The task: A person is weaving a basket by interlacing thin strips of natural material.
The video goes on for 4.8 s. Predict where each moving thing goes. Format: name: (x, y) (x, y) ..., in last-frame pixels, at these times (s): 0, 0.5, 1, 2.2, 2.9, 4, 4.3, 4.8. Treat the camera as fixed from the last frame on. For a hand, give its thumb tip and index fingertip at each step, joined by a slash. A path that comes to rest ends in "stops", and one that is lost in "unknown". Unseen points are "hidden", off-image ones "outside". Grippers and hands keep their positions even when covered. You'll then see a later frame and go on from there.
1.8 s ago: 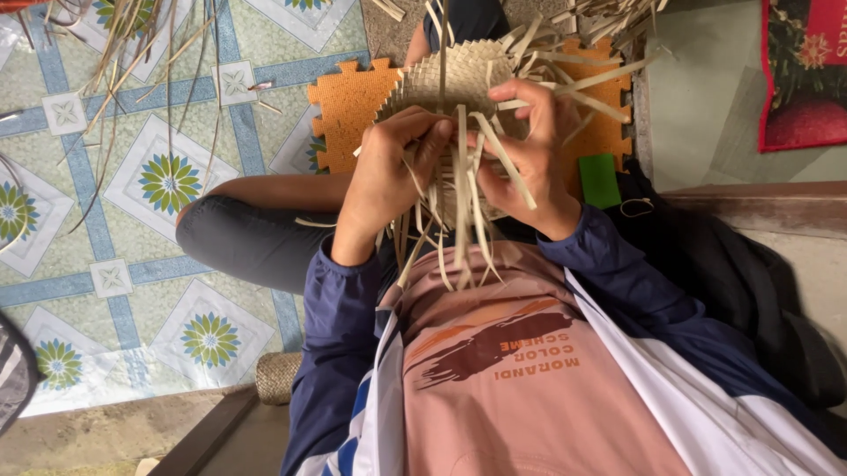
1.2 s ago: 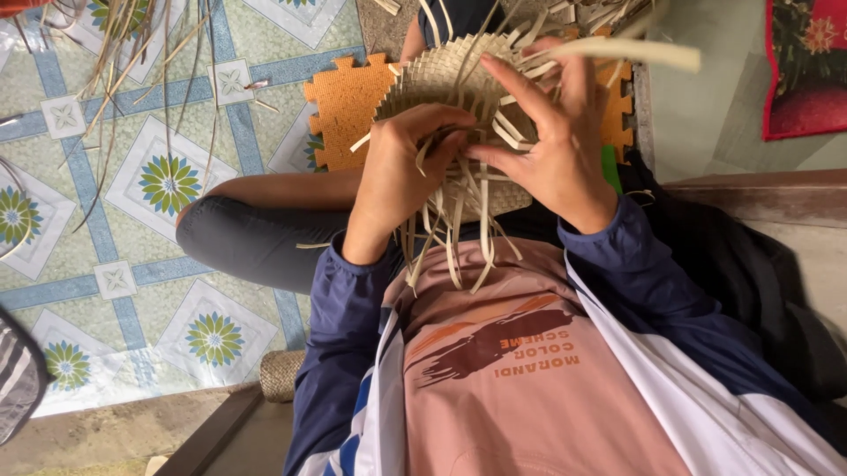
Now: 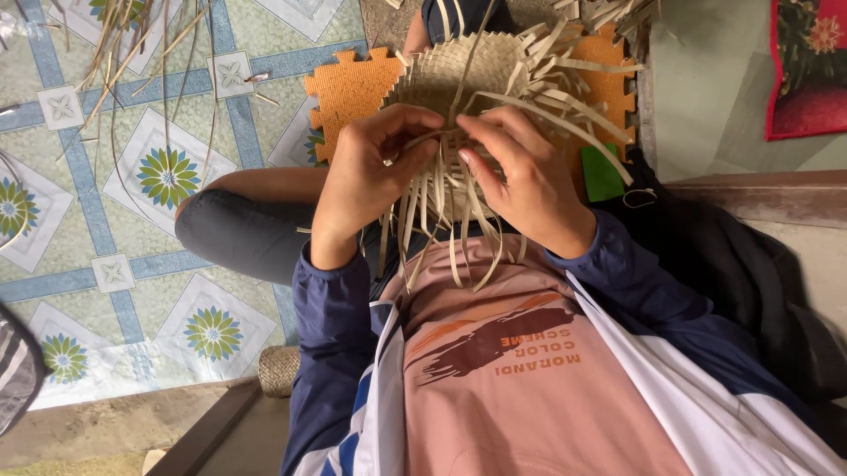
partly woven straw basket: (463, 116) (462, 117) (460, 115) (445, 115) (439, 118) (428, 117) (433, 116) (437, 114)
left hand: (433, 146)/(443, 127) (431, 141)/(438, 137) (433, 154)/(429, 141) (424, 155)/(432, 161) (435, 178)/(438, 172) (433, 177)/(431, 149) (416, 178)/(420, 166) (428, 185)/(438, 165)
right hand: (462, 148)/(460, 121) (462, 154)/(452, 135) (461, 135)/(455, 112) (450, 169)/(444, 162) (455, 185)/(444, 179) (455, 170)/(457, 162) (463, 156)/(465, 156) (462, 154)/(465, 150)

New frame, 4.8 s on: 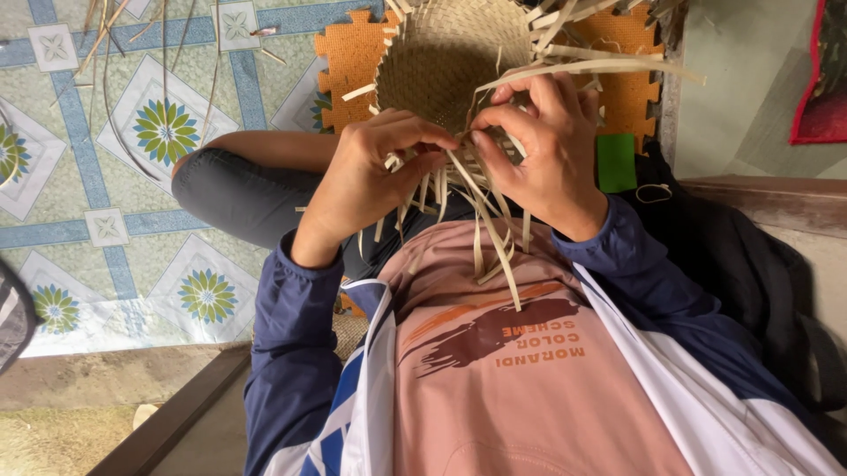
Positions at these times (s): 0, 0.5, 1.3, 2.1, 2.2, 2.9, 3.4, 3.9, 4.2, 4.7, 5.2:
left hand: (438, 164)/(451, 144) (446, 157)/(450, 149) (449, 153)/(452, 148) (450, 160)/(448, 156) (450, 158)/(446, 156) (459, 172)/(461, 124) (432, 133)/(436, 116) (420, 131)/(428, 116) (432, 136)/(444, 130) (442, 131)/(447, 90) (432, 136)/(462, 119)
right hand: (476, 133)/(479, 129) (524, 178)/(484, 166) (464, 125)/(468, 128) (475, 140)/(476, 124) (488, 132)/(481, 121) (490, 108)/(489, 113) (506, 115)/(508, 120) (482, 103)/(497, 122) (463, 116)/(473, 106) (475, 103)/(491, 98) (475, 103)/(481, 74)

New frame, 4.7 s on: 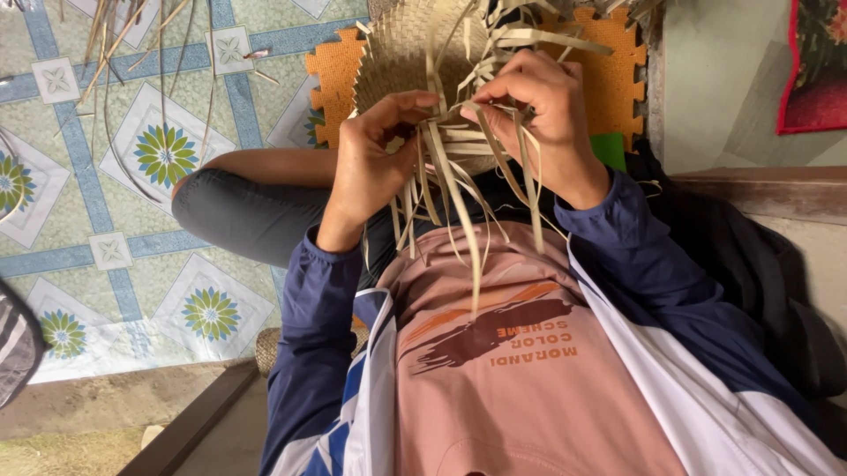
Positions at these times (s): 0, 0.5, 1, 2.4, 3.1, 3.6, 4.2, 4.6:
partly woven straw basket: (434, 82) (437, 84) (440, 77) (438, 76) (439, 72) (434, 76) (421, 70) (421, 79)
left hand: (433, 137)/(434, 98) (423, 142)/(450, 124) (434, 135)/(448, 101) (448, 144)/(451, 117) (412, 141)/(446, 94) (443, 138)/(462, 124) (427, 129)/(464, 69) (421, 139)/(469, 82)
right hand: (463, 109)/(478, 103) (463, 109)/(468, 81) (474, 121)/(463, 85) (474, 93)/(455, 60) (464, 93)/(478, 90) (453, 106)/(466, 85) (500, 176)/(534, 33) (485, 134)/(480, 107)

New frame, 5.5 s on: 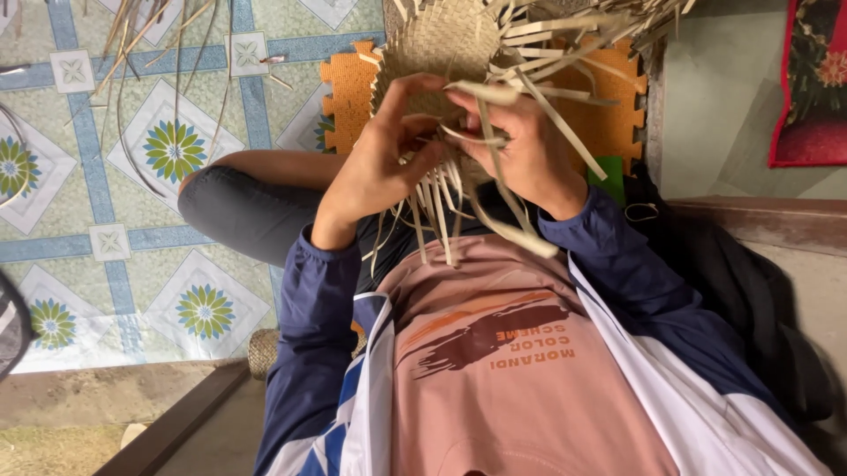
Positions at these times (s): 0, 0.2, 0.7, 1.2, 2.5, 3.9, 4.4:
partly woven straw basket: (445, 87) (446, 89) (443, 92) (446, 92) (449, 97) (430, 103) (436, 99)
left hand: (440, 149)/(441, 84) (436, 138)/(437, 104) (442, 139)/(450, 122) (435, 127)/(442, 126) (453, 137)/(457, 132) (445, 137)/(452, 125) (450, 131)/(454, 133)
right hand: (456, 139)/(452, 93) (449, 141)/(447, 88) (446, 147)/(452, 137) (462, 171)/(455, 140) (473, 122)/(495, 62) (473, 127)/(492, 87) (472, 141)/(468, 138)

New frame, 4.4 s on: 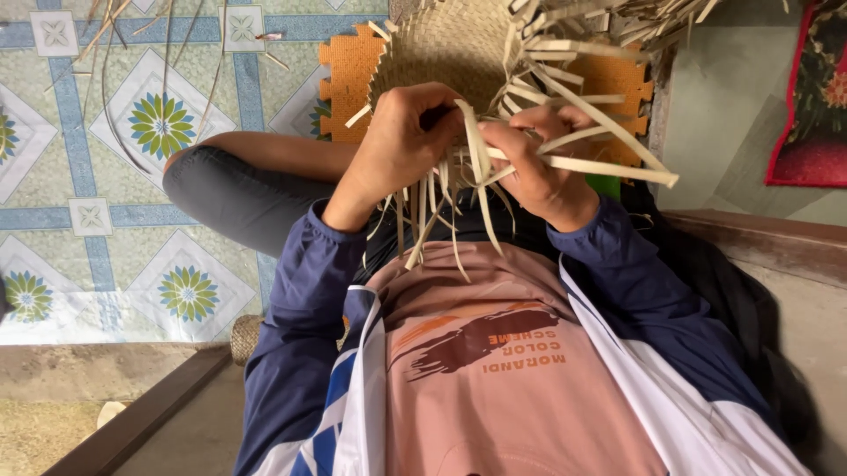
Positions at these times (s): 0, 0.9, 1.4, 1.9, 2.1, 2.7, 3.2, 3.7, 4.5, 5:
partly woven straw basket: (450, 85) (449, 105) (456, 99) (461, 98) (456, 97) (451, 103) (451, 97) (456, 95) (465, 125) (463, 154)
left hand: (463, 119)/(466, 121) (444, 124)/(465, 135) (466, 143)/(474, 139) (458, 154)/(475, 131) (453, 144)/(472, 128) (455, 143)/(457, 145) (471, 129)/(463, 136) (459, 136)/(483, 113) (473, 140)/(484, 122) (492, 138)/(486, 143)
right hand: (481, 132)/(480, 128) (486, 149)/(472, 151) (488, 119)/(489, 119) (494, 101)/(504, 114) (483, 116)/(497, 138) (537, 185)/(528, 179) (483, 126)/(486, 123) (495, 129)/(502, 134) (483, 125)/(476, 93) (502, 152)/(501, 130)

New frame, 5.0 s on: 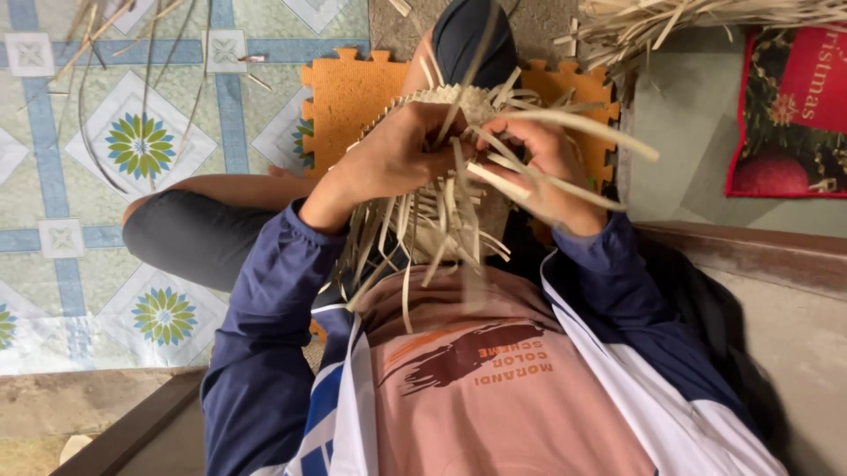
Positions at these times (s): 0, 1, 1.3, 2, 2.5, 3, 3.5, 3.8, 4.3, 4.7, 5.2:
partly woven straw basket: (439, 169) (412, 154) (413, 152) (431, 166) (427, 119) (446, 127) (446, 119) (447, 117) (448, 119) (431, 125) (433, 118)
left hand: (467, 155)/(462, 159) (443, 195)/(450, 167) (435, 187)/(437, 174) (472, 202)/(469, 182) (485, 87)/(473, 96) (458, 184)/(470, 165) (447, 193)/(475, 185) (478, 194)/(461, 180) (454, 191)/(453, 187) (416, 177)/(423, 176) (430, 171)/(421, 142)
right hand: (477, 168)/(476, 147) (474, 156)/(450, 147) (472, 134)/(459, 132) (476, 144)/(459, 138) (468, 175)/(478, 146) (471, 157)/(477, 160) (482, 149)/(489, 146) (484, 147)/(492, 151) (486, 155)/(466, 137) (669, 54)/(665, 20) (455, 164)/(454, 139)

